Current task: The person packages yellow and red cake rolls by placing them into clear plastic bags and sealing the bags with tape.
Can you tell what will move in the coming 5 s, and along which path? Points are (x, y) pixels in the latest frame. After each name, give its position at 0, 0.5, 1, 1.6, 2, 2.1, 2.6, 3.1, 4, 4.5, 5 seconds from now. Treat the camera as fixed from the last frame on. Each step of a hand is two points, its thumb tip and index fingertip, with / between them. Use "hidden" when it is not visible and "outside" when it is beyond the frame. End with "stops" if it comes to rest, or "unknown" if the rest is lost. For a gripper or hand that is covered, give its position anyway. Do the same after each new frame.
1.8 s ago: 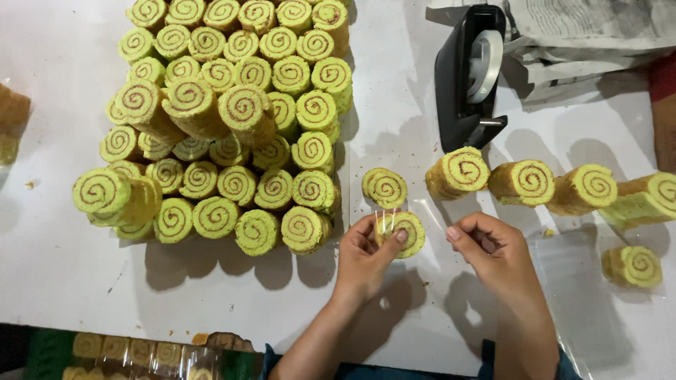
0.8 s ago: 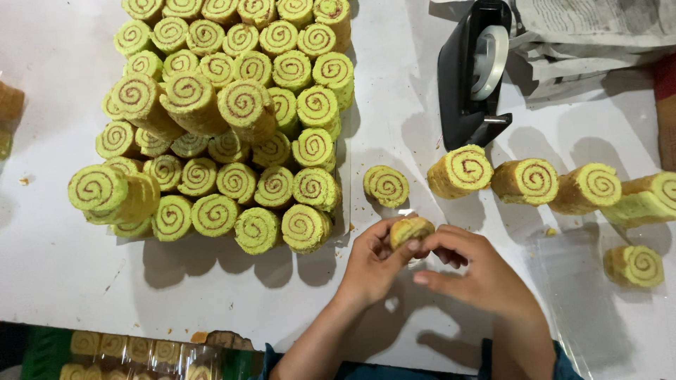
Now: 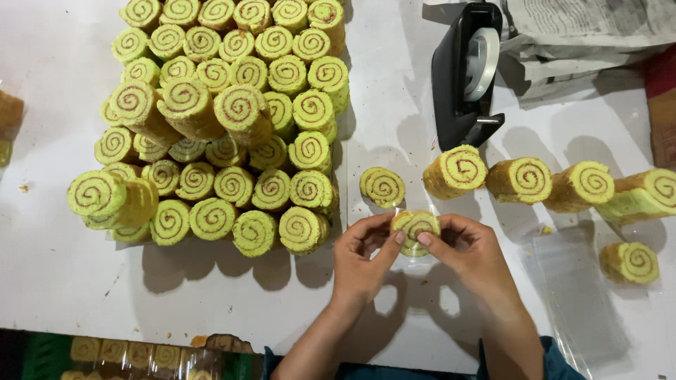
yellow and red cake roll slice: (415, 231) (414, 231) (416, 231) (402, 223) (394, 223) (394, 222) (391, 221) (395, 223) (411, 226) (412, 226) (447, 249)
clear plastic bag: (415, 232) (414, 233) (416, 232) (403, 227) (395, 225) (395, 223) (392, 221) (396, 223) (411, 227) (412, 227) (447, 249)
piece of clear tape: hidden hidden hidden hidden hidden hidden (494, 114) (488, 131) (418, 222) hidden hidden
left hand: (405, 235)/(393, 214) (404, 233)/(392, 213) (408, 234)/(396, 213) (399, 236)/(381, 210) (391, 235)/(375, 209) (390, 235)/(374, 209) (387, 235)/(371, 209) (391, 237)/(375, 208) (410, 241)/(397, 213) (409, 247)/(400, 215) (428, 273)/(413, 233)
right hand: (415, 236)/(419, 235) (414, 236)/(420, 235) (416, 236)/(422, 235) (459, 214)/(459, 199) (493, 112)/(486, 117) (489, 111)/(487, 114) (494, 122)/(489, 132) (490, 132)/(487, 143) (426, 241)/(420, 206) (421, 236)/(424, 187) (458, 258)/(475, 237)

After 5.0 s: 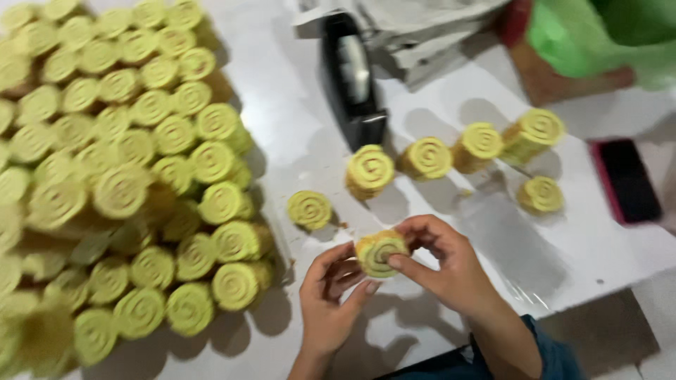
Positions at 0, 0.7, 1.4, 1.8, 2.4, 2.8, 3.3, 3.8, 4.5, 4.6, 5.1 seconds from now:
yellow and red cake roll slice: (381, 254) (547, 196) (549, 190) stops
yellow and red cake roll slice: (309, 210) (309, 210) (309, 210) (309, 210) (309, 210) (309, 210) (309, 210) (302, 215) (326, 275) (329, 271) (334, 253)
clear plastic bag: (381, 254) (547, 196) (549, 190) stops
clear plastic bag: hidden hidden hidden (514, 246) (493, 233) (384, 281) (181, 362) (191, 358) (307, 300) (310, 296) (330, 264)
left hand: (373, 283)/(349, 250) (349, 265)/(346, 248) (347, 265)/(347, 251) (346, 266)/(345, 250) (352, 260)/(350, 246) (357, 319)/(386, 269) outside/(191, 296) (229, 367)/(212, 285) (274, 341)/(312, 248) (237, 316)/(317, 246) (326, 277)/(329, 242)
right hand: (391, 261)/(399, 235) (515, 200)/(581, 168) (515, 198)/(586, 161) (537, 206)/(577, 183) (492, 242)/(490, 232) (415, 301)/(390, 279) (338, 234)/(296, 219) (329, 233)/(300, 210) (334, 291)/(328, 243) (339, 286)/(329, 240) (338, 269)/(343, 220)

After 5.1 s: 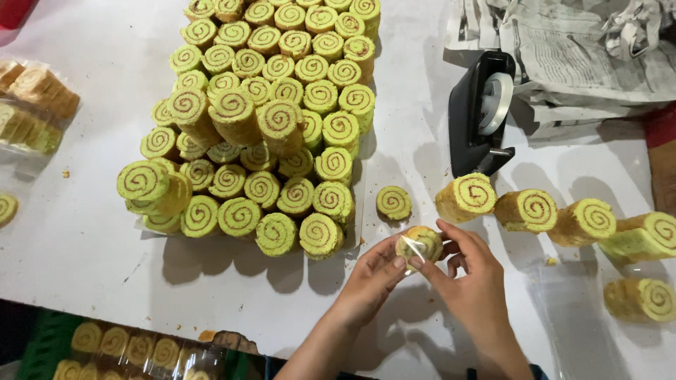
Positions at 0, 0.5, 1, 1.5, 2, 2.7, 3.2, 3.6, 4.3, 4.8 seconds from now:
yellow and red cake roll slice: (418, 246) (402, 248) (400, 254) (394, 256) (399, 260) (404, 258) (403, 258) (422, 253) stops
clear plastic bag: (416, 251) (403, 250) (402, 253) (410, 256) (412, 261) (405, 261) (403, 259) (422, 255) (419, 257) (416, 258)
left hand: (405, 261)/(412, 236) (401, 249)/(401, 234) (405, 253)/(405, 242) (398, 250)/(390, 236) (403, 258)/(396, 241) (412, 269)/(409, 245) (406, 265)/(406, 244) (409, 262)/(405, 243) (405, 262)/(398, 245) (405, 261)/(398, 246)
right hand: (416, 260)/(438, 222) (413, 259)/(421, 236) (416, 256)/(417, 241) (448, 240)/(443, 252) (449, 238)/(444, 256) (414, 267)/(428, 286) (432, 266)/(441, 260) (428, 258)/(429, 251) (423, 260)/(427, 250) (418, 259)/(423, 252)

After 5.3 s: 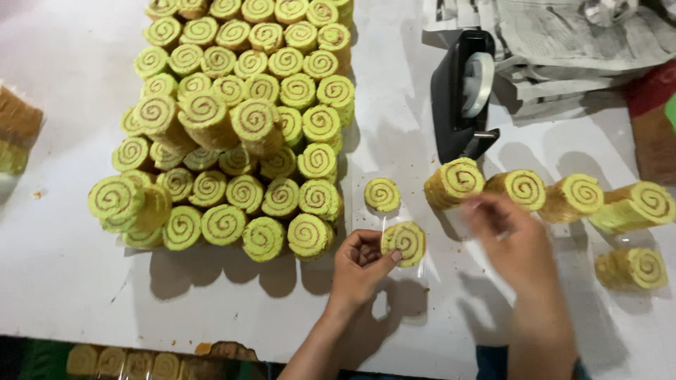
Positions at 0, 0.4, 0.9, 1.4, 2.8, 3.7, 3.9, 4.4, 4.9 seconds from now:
yellow and red cake roll slice: (404, 244) (401, 243) (404, 245) (401, 244) (407, 241) outside outside (658, 270) (658, 270)
clear plastic bag: (405, 247) (402, 245) (405, 246) (402, 245) (407, 243) outside outside (658, 270) (658, 270)
clear plastic bag: hidden hidden hidden hidden hidden hidden hidden (587, 307) (571, 287)
piece of clear tape: hidden hidden (486, 129) (482, 144) (410, 245) hidden hidden hidden hidden
left hand: (399, 254)/(384, 240) (395, 254)/(383, 239) (399, 257)/(385, 241) (398, 256)/(384, 240) (402, 258)/(394, 242) (391, 253)/(390, 243) (391, 250)/(390, 241) (398, 256)/(398, 247) (399, 257)/(400, 248)
right hand: (463, 213)/(467, 204) (489, 123)/(486, 132) (487, 130)/(487, 144) (481, 143)/(484, 155) (412, 248)/(429, 196) outside outside outside (553, 288)/(553, 280)

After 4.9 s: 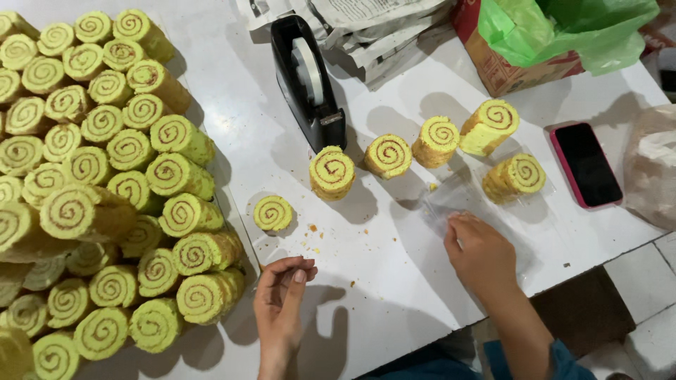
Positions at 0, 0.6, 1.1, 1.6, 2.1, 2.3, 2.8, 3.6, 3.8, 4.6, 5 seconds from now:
yellow and red cake roll slice: (272, 213) (272, 213) (272, 213) (272, 213) (270, 221) (314, 245) (301, 270) (307, 268) (307, 266) (311, 272) (309, 271)
clear plastic bag: (465, 220) (461, 227) (295, 295) outside outside (168, 353) (282, 309) (308, 274) (309, 269) (318, 267) (312, 273)
left hand: (299, 273)/(299, 263) (301, 272)/(302, 262) (277, 316)/(318, 251) outside/(121, 360) outside/(165, 325) outside/(185, 301) (226, 347)/(283, 257) (304, 275)/(299, 246) (298, 271)/(295, 246) (307, 275)/(286, 242) (310, 276)/(282, 240)
right hand: (453, 227)/(451, 219) (468, 209)/(470, 219) (298, 348)/(301, 345) (308, 237)/(280, 220) (285, 234)/(265, 222) (311, 264)/(293, 239) (296, 282)/(300, 238) (326, 287)/(312, 246) (338, 279)/(313, 249) (340, 247)/(352, 257) (326, 274)/(342, 279)

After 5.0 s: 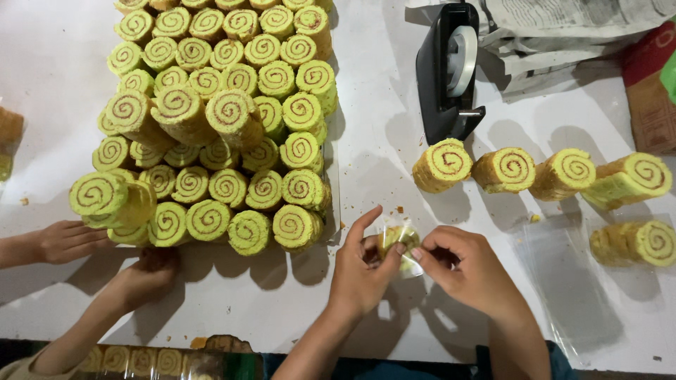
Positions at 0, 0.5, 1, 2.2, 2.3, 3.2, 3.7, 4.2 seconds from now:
yellow and red cake roll slice: (399, 244) (382, 230) (386, 239) (458, 164) (462, 153) (458, 132) stops
clear plastic bag: (402, 247) (384, 233) (386, 242) (459, 169) (464, 160) (460, 129) stops
piece of clear tape: hidden hidden hidden hidden hidden (503, 17) (508, 28) (508, 38)
left hand: (402, 248)/(383, 207) (389, 243)/(375, 207) (388, 245)/(375, 210) (462, 173)/(437, 146) (463, 163)/(441, 136) (456, 136)/(436, 115) stops
right hand: (415, 253)/(427, 265) (394, 258)/(394, 253) (406, 243)/(405, 226) (468, 168)/(472, 156) (471, 160)/(474, 148) (507, 16)/(509, 27) (509, 32)/(512, 47) (509, 38)/(510, 54)

